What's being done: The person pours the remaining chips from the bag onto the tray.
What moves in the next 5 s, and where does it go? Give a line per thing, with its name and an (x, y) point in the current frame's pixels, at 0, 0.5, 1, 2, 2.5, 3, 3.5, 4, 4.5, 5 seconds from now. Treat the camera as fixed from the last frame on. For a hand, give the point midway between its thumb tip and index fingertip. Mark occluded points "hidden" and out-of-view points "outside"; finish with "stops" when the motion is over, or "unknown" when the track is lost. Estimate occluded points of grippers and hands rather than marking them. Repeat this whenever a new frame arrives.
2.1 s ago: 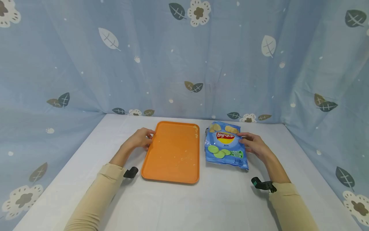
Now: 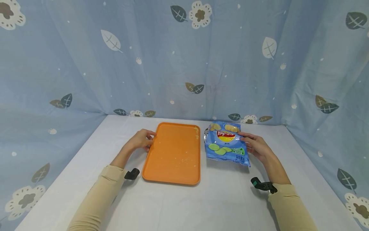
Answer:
blue Lay's chip bag: (226, 144) (224, 142) (223, 141) (217, 139) (214, 138) (211, 138) (207, 138) (205, 139) (203, 139) (200, 139)
right hand: (240, 136) (238, 135) (236, 134) (231, 131) (227, 130) (225, 130) (221, 130) (219, 130) (216, 130) (214, 130)

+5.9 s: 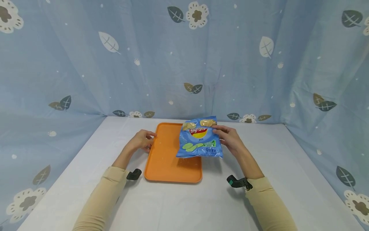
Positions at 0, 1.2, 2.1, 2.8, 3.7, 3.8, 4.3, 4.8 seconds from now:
right hand: (212, 129) (211, 128) (208, 127) (207, 127) (207, 126) stops

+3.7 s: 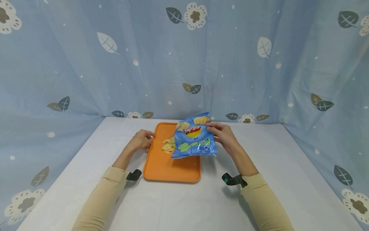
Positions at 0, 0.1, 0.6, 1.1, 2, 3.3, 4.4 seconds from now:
right hand: (206, 126) (206, 126) (204, 125) (204, 124) (203, 121) (198, 120) (201, 122)

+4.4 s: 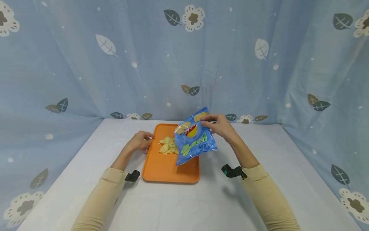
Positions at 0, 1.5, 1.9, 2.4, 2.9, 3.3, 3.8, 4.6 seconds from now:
blue Lay's chip bag: (194, 137) (195, 137) (196, 138) (197, 137) (198, 139) (202, 139) (207, 140) (215, 141)
right hand: (200, 122) (203, 125) (204, 125) (205, 125) (206, 126) (211, 127) (219, 129) (229, 132)

